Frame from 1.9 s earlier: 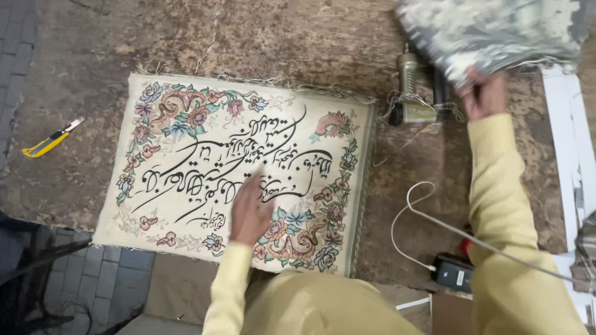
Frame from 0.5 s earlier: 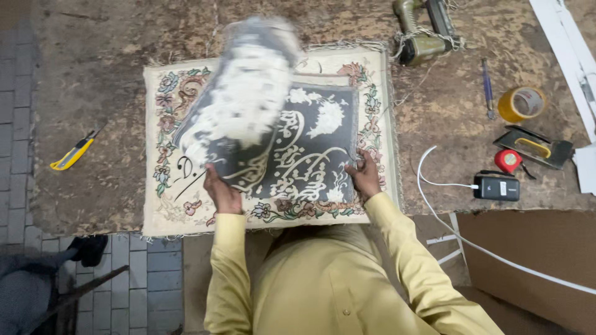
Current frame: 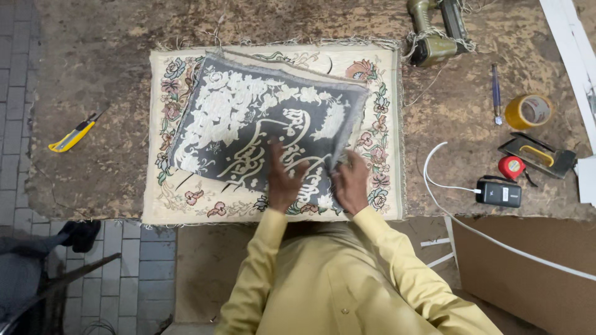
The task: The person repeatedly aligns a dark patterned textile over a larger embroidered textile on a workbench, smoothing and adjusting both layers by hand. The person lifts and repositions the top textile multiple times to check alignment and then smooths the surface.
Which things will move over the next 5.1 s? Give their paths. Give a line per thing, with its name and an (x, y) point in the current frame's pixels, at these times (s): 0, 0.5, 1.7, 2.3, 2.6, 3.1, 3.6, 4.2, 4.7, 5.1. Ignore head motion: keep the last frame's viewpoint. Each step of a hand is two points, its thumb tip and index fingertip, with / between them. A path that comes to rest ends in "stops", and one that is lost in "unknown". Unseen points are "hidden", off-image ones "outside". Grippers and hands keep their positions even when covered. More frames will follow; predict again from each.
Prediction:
floral calligraphy textile with dark gray backing: (270, 126) (279, 134) (285, 140) (287, 138) (279, 134) stops
left hand: (309, 161)/(276, 137) (260, 167)/(235, 160) (157, 171)/(164, 167) (182, 109)/(173, 109) (159, 111)/(147, 115) (177, 179)/(155, 165) (171, 183)/(149, 169) (163, 186)/(155, 181) (310, 198)/(302, 170) (184, 208)/(149, 197)
right hand: (332, 171)/(336, 165) (319, 96)/(335, 63) (399, 143)/(416, 139) (397, 121)/(403, 104) (395, 113)/(401, 99) (393, 166)/(407, 144) (396, 187)/(408, 171) (403, 183)/(410, 172) (306, 190)/(316, 165) (376, 207)/(396, 179)

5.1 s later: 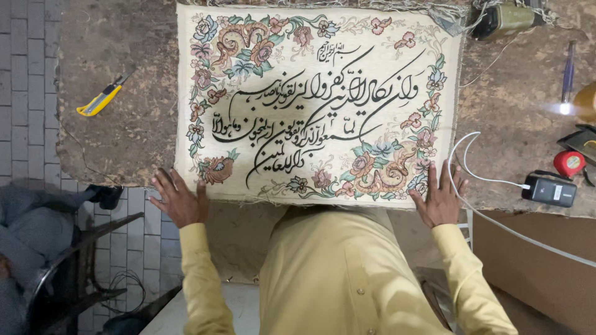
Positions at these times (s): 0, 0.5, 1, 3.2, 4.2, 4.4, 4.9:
floral calligraphy textile with dark gray backing: hidden hidden hidden outside (385, 106) (384, 108) (323, 79)
left hand: (209, 179)/(173, 165) (265, 117)/(248, 89) (304, 70)/(295, 41) outside (345, 141)/(361, 132) (368, 108)/(368, 104) outside
right hand: (407, 191)/(431, 163) (342, 109)/(354, 77) (366, 53)/(387, 21) (399, 149)/(402, 133) (423, 158)/(413, 148) (441, 152)/(421, 139) (410, 182)/(425, 166)

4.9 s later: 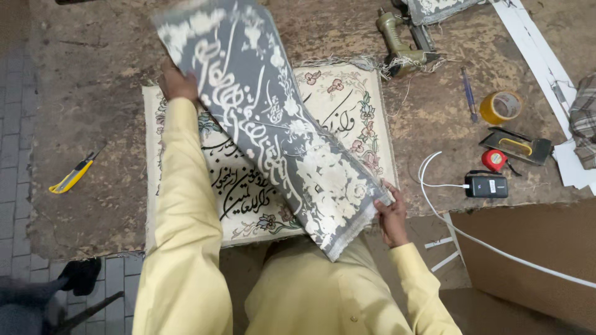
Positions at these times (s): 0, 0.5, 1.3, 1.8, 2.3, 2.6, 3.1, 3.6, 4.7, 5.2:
floral calligraphy textile with dark gray backing: (270, 126) (283, 139) (284, 127) (283, 129) (268, 147) (267, 163) (266, 154) (266, 156) (278, 149) (278, 150)
left hand: (193, 74)/(167, 58) (297, 172)/(295, 157) (307, 156)/(298, 133) (313, 198)/(306, 185) (221, 210)/(215, 202) (161, 206)/(159, 204) (135, 117)/(111, 112) (187, 220)/(153, 212) (165, 187)/(149, 182) (169, 219)/(150, 210)
right hand: (373, 202)/(383, 185) (369, 208)/(376, 190) (357, 214)/(362, 203) (340, 172)/(346, 159) (299, 128)/(313, 113) (324, 153)/(330, 144) (308, 229)/(307, 236) (373, 139)/(395, 120) (388, 175)/(402, 164) (389, 209)/(410, 185)

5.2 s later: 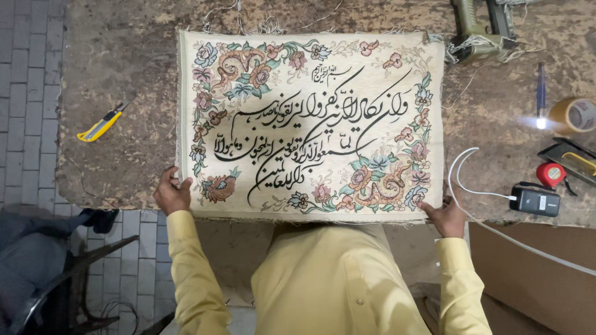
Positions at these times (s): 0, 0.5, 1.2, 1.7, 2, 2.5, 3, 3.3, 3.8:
floral calligraphy textile with dark gray backing: outside outside outside outside outside outside outside outside (338, 105)
left hand: (191, 180)/(174, 168) (312, 168)/(297, 151) (276, 109)/(259, 83) (236, 82)/(211, 61) (407, 2)/outside outside unknown
right hand: (418, 206)/(446, 183) (326, 166)/(338, 136) (364, 75)/(388, 46) (388, 66)/(422, 38) (362, 141)/(385, 115) (354, 147)/(368, 129) (364, 138)/(382, 117) (376, 132)/(387, 116) (381, 167)/(388, 143)

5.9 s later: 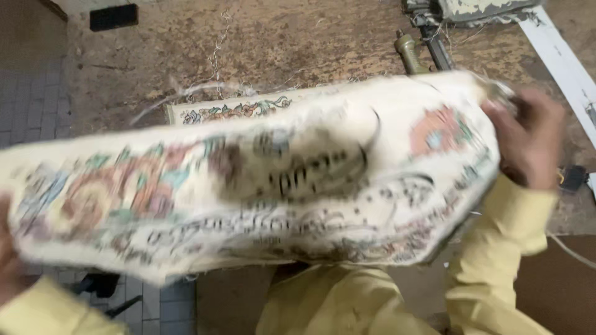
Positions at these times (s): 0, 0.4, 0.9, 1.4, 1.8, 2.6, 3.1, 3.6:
floral calligraphy textile with dark gray backing: (265, 181) (288, 160) (283, 162) (282, 178) (286, 175) (281, 175) stops
left hand: (21, 177)/(28, 178) (200, 166)/(176, 159) (168, 220)/(161, 210) (178, 254)/(169, 243) (177, 250)/(171, 238) (295, 223)/(289, 204) (205, 217)/(173, 212) (210, 184)/(188, 170)
right hand: (485, 106)/(496, 108) (394, 118)/(411, 109) (397, 194)/(412, 170) (403, 194)/(408, 181) (406, 198)/(414, 185) (303, 223)/(309, 195) (353, 210)/(370, 184) (346, 121)/(362, 97)

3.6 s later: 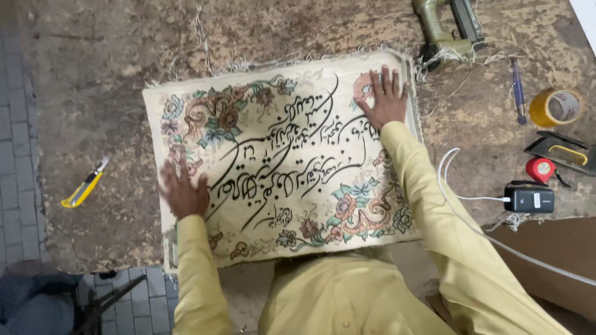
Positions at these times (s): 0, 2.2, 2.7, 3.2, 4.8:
floral calligraphy textile with dark gray backing: hidden outside (322, 148) (315, 149) (283, 166)
left hand: (206, 171)/(180, 156) outside (321, 227)/(314, 192) (259, 186)/(265, 184) (235, 209)/(210, 201)
right hand: (355, 96)/(373, 67) (348, 136)/(355, 114) (381, 175)/(388, 161) (395, 176)/(397, 157) (294, 116)/(285, 103)

